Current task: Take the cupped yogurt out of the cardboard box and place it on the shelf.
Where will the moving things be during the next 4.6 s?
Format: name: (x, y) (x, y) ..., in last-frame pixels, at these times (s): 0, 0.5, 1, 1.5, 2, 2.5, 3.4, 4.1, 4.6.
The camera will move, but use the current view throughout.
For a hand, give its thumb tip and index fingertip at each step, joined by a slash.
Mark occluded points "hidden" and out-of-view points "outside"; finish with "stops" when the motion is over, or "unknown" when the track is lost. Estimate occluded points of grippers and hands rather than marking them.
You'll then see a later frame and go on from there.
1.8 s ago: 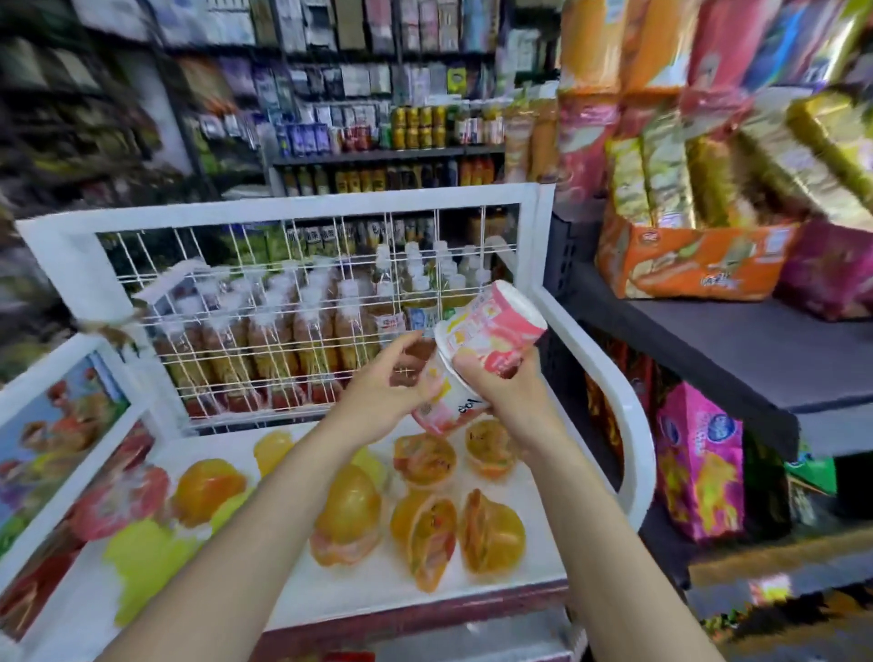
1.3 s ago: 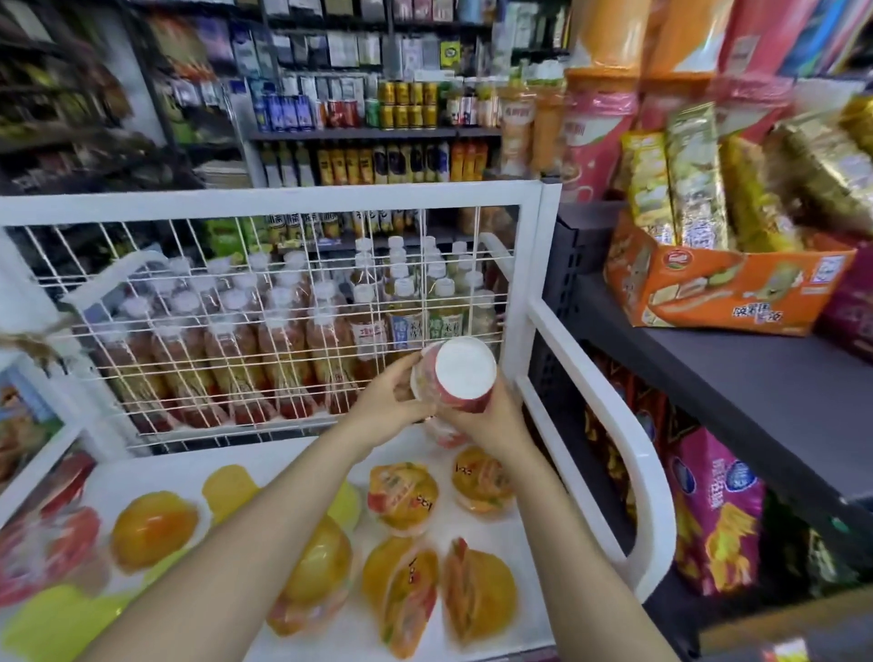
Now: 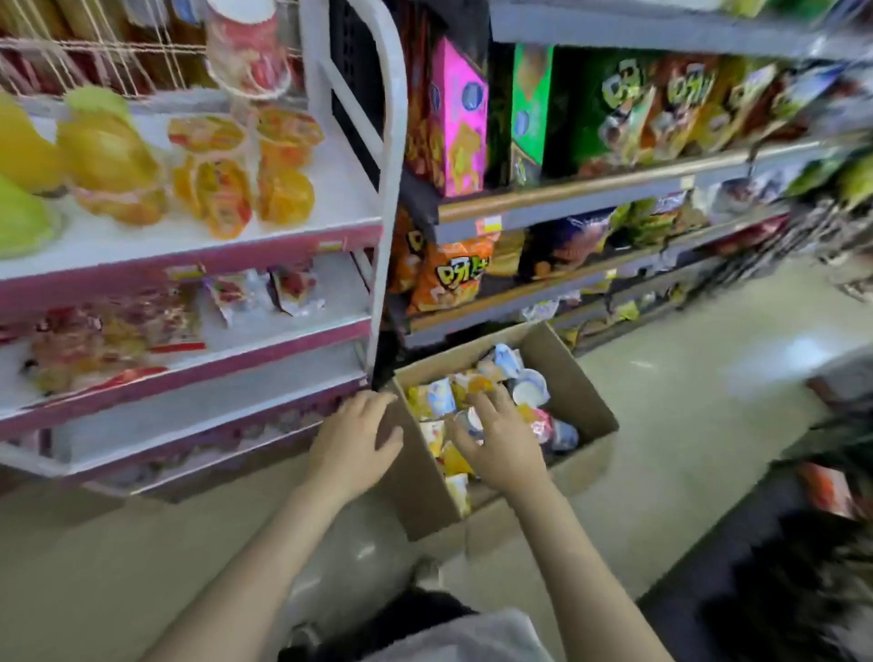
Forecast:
blue yogurt cup: hidden (562, 373) (532, 384) (533, 379) (471, 404) (472, 398) (205, 417) (37, 190) (7, 167)
round orange fruit jelly cup: hidden (478, 388) (478, 388) (478, 388) (484, 391) (488, 388) (291, 389) (177, 121) (128, 97)
left hand: (403, 427)/(393, 401) (521, 435)/(507, 418) (519, 414)/(504, 395) (532, 385)/(508, 384) (482, 412)/(448, 403) (481, 397)/(451, 395) (168, 376)/(143, 384) (71, 182)/outside (26, 148)/outside
right hand: (455, 425)/(466, 417) (568, 432)/(569, 426) (525, 400)/(544, 380) (527, 401)/(534, 370) (499, 387)/(503, 379) (495, 384)/(505, 384) (255, 456)/(292, 335) (153, 149)/(165, 79) (103, 121)/(132, 62)

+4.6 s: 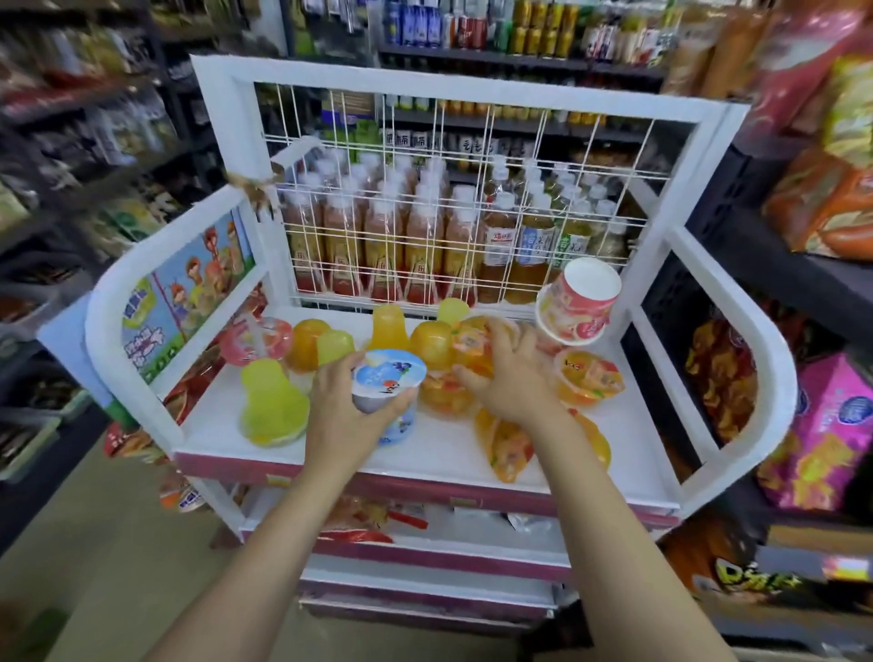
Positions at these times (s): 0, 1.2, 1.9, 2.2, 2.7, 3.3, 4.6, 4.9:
pink yogurt cup: outside outside outside outside outside outside outside (391, 639)
left hand: (409, 392)/(368, 359) (564, 588)/(561, 559) outside outside outside outside outside outside/(315, 608)
right hand: (457, 364)/(490, 317) (624, 597)/(635, 564) outside outside outside outside outside (428, 658)/outside

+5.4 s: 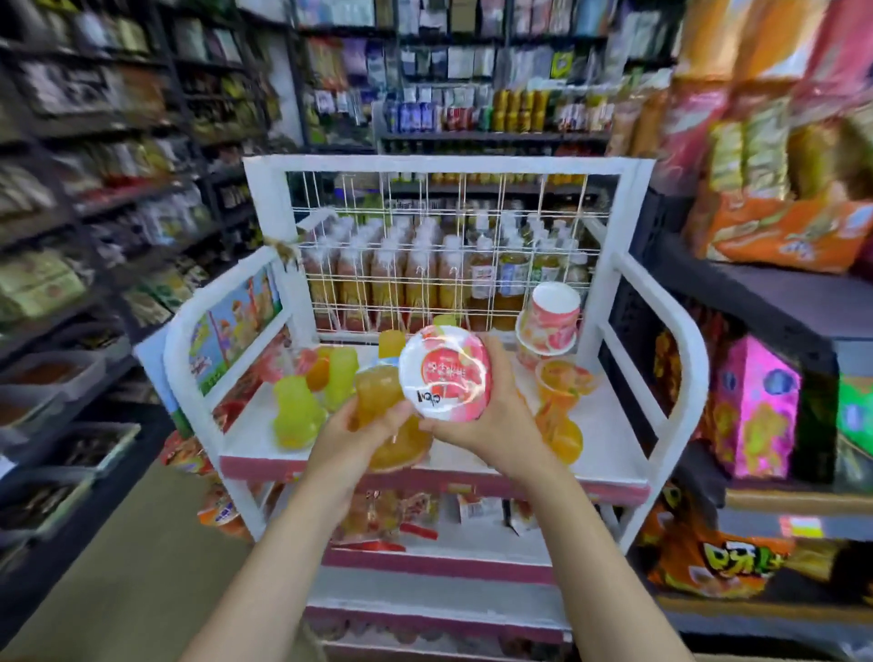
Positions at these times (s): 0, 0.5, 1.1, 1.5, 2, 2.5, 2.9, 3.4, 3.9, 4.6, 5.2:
pear-shaped orange jelly cup: (387, 415) (304, 340) (282, 326) (307, 311) (359, 298) stops
pink yogurt cup: (445, 374) (381, 296) (360, 321) (354, 336) stops
left hand: (412, 403)/(402, 390) (325, 324)/(293, 318) (289, 314)/(288, 310) (321, 300)/(316, 296) (319, 341)/(302, 317) (310, 348)/(303, 333) (413, 366)/(415, 361) outside outside outside outside
right hand: (423, 427)/(468, 345) (360, 311)/(392, 278) (335, 322)/(383, 320) (338, 277)/(352, 291) (349, 286)/(360, 279) (338, 320)/(360, 292) (462, 385)/(463, 383) outside outside outside outside

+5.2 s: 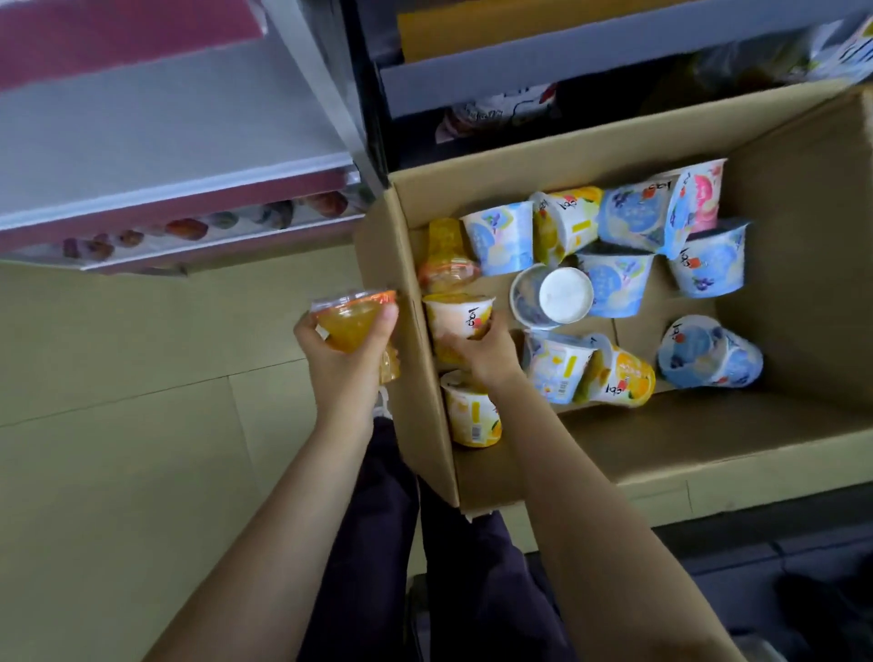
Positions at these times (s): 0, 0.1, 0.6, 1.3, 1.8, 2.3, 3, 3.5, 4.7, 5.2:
yellow and white yogurt cup: (458, 325) (460, 325) (470, 304) hidden hidden hidden hidden hidden hidden hidden
left hand: (392, 309)/(336, 307) (391, 314)/(339, 314) (389, 303)/(317, 300) unknown

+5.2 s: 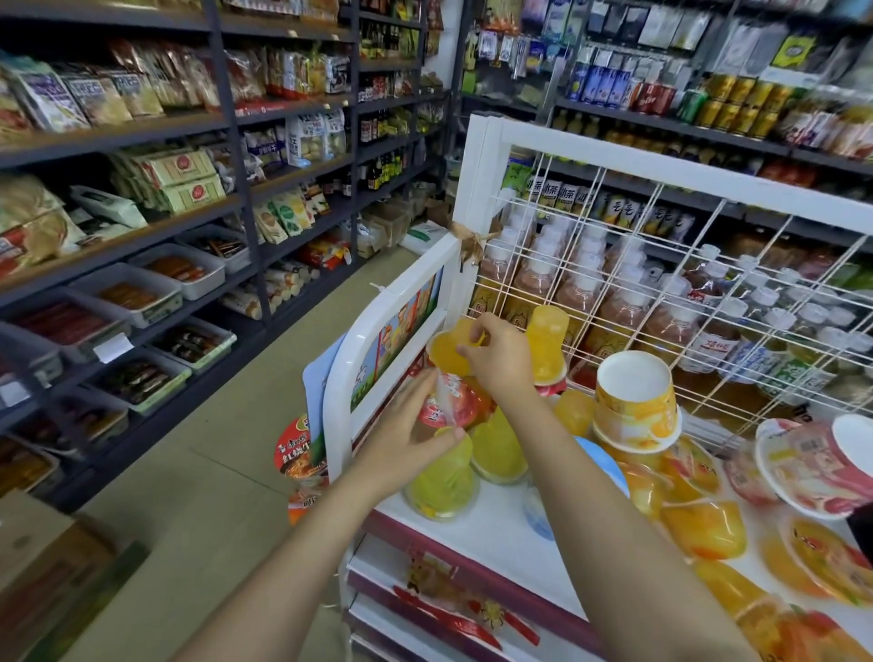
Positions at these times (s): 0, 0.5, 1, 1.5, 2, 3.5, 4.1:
left hand: (462, 427)/(439, 366) (463, 424)/(440, 364) outside outside outside outside outside
right hand: (458, 348)/(476, 344) (467, 352)/(477, 347) outside outside outside outside outside

